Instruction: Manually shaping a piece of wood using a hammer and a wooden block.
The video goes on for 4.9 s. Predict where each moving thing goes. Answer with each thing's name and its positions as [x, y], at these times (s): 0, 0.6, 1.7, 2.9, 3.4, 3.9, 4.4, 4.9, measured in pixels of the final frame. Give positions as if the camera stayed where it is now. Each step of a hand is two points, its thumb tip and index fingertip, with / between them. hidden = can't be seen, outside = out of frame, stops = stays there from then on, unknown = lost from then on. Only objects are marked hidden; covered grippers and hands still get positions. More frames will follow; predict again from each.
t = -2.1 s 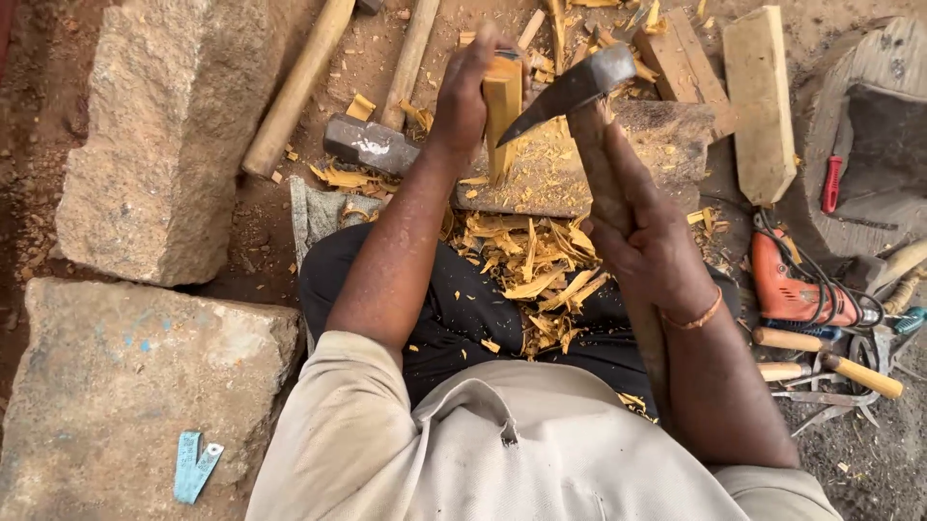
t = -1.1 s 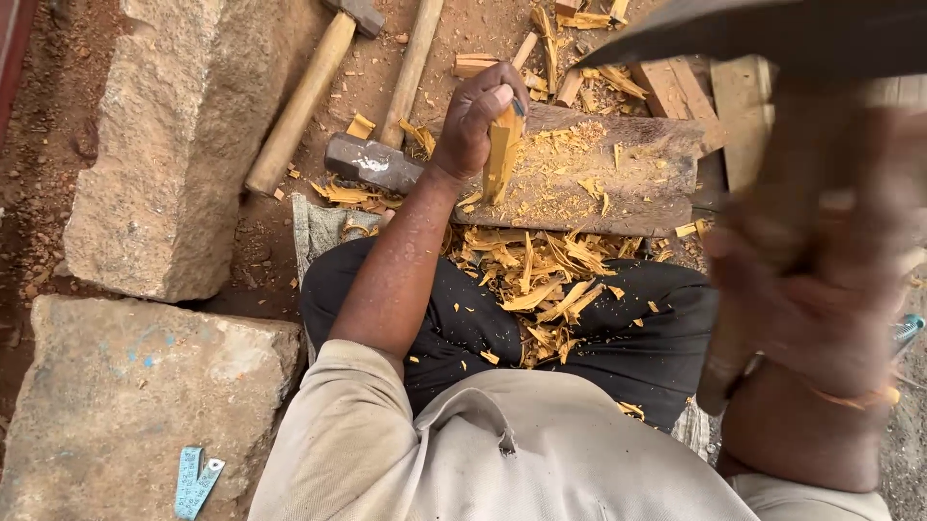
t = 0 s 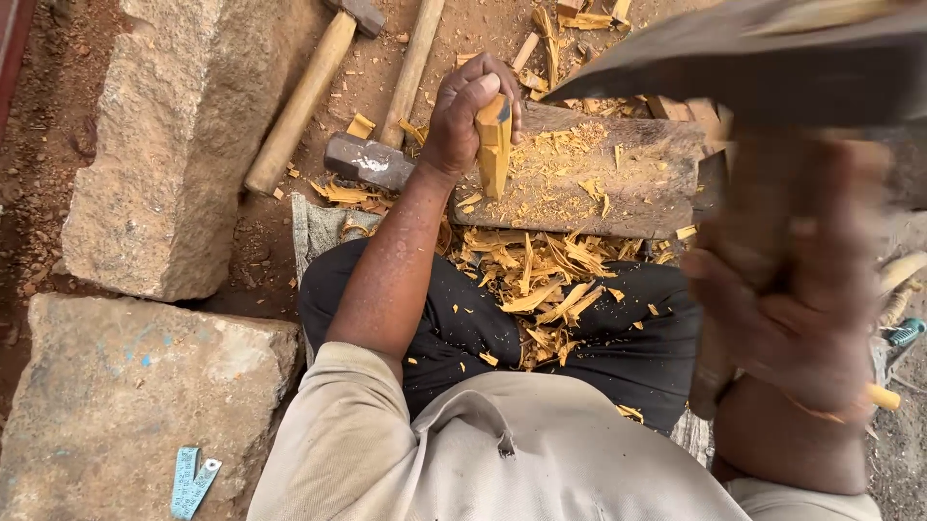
adze-like hammer with wooden handle: [765, 181] [614, 159] [594, 166] [640, 164] [678, 157] [635, 156] [628, 153] [590, 157]
left hand: [492, 83]/[505, 99] [501, 89]/[520, 105] [495, 80]/[511, 99] [490, 67]/[513, 85] [480, 71]/[504, 90] [479, 72]/[504, 89] [474, 71]/[500, 84] [466, 65]/[494, 79]
right hand: [695, 252]/[803, 141] [614, 247]/[631, 154] [697, 241]/[799, 140] [637, 256]/[654, 169] [651, 247]/[684, 149] [628, 232]/[649, 153] [625, 231]/[654, 148] [600, 241]/[615, 159]

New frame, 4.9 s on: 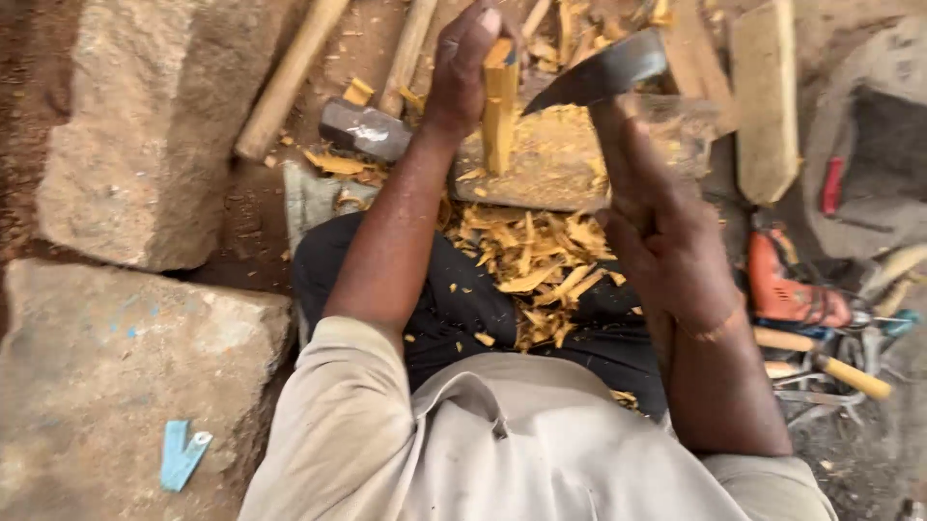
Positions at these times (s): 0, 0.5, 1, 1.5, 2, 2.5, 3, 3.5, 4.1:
adze-like hammer with wooden handle: [611, 133] [591, 147] [565, 182] [732, 135] [858, 128] [861, 110] [789, 113] [718, 120] [844, 111]
yellow piece of wood: [500, 107] [505, 109] [502, 104] [506, 121] stops
left hand: [485, 27]/[513, 45] [489, 24]/[516, 41] [484, 11]/[510, 35] [507, 46]/[526, 60] [509, 51]/[528, 67] [510, 51]/[528, 66] [504, 44]/[525, 60] stops
right hand: [615, 222]/[638, 135] [599, 230]/[607, 142] [584, 247]/[583, 177] [692, 222]/[757, 131] [710, 226]/[842, 106] [719, 206]/[843, 93] [726, 215]/[843, 87] [685, 212]/[759, 105] [744, 225]/[857, 108]

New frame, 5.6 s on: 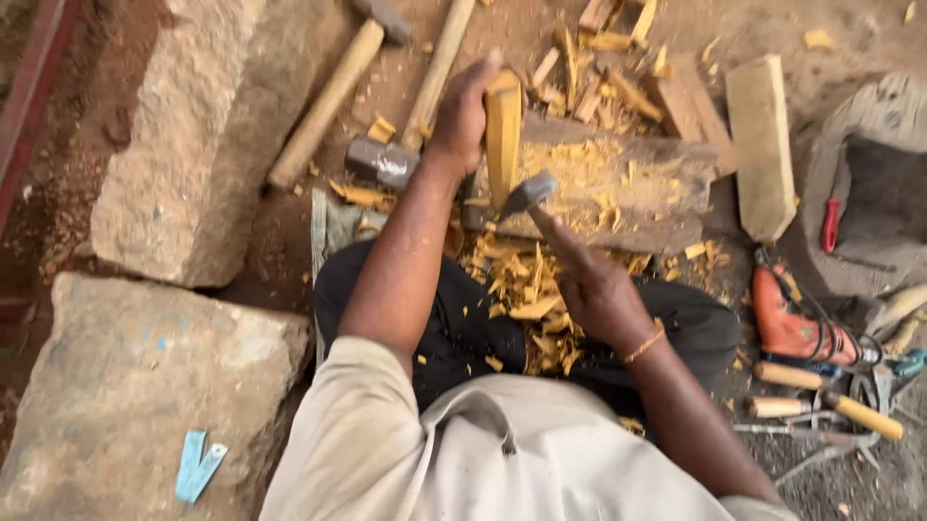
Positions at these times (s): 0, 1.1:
adze-like hammer with wooden handle: [545, 223] [832, 143]
left hand: [489, 60]/[514, 84] [504, 86]/[527, 99]
right hand: [564, 282]/[558, 223] [689, 238]/[754, 143]

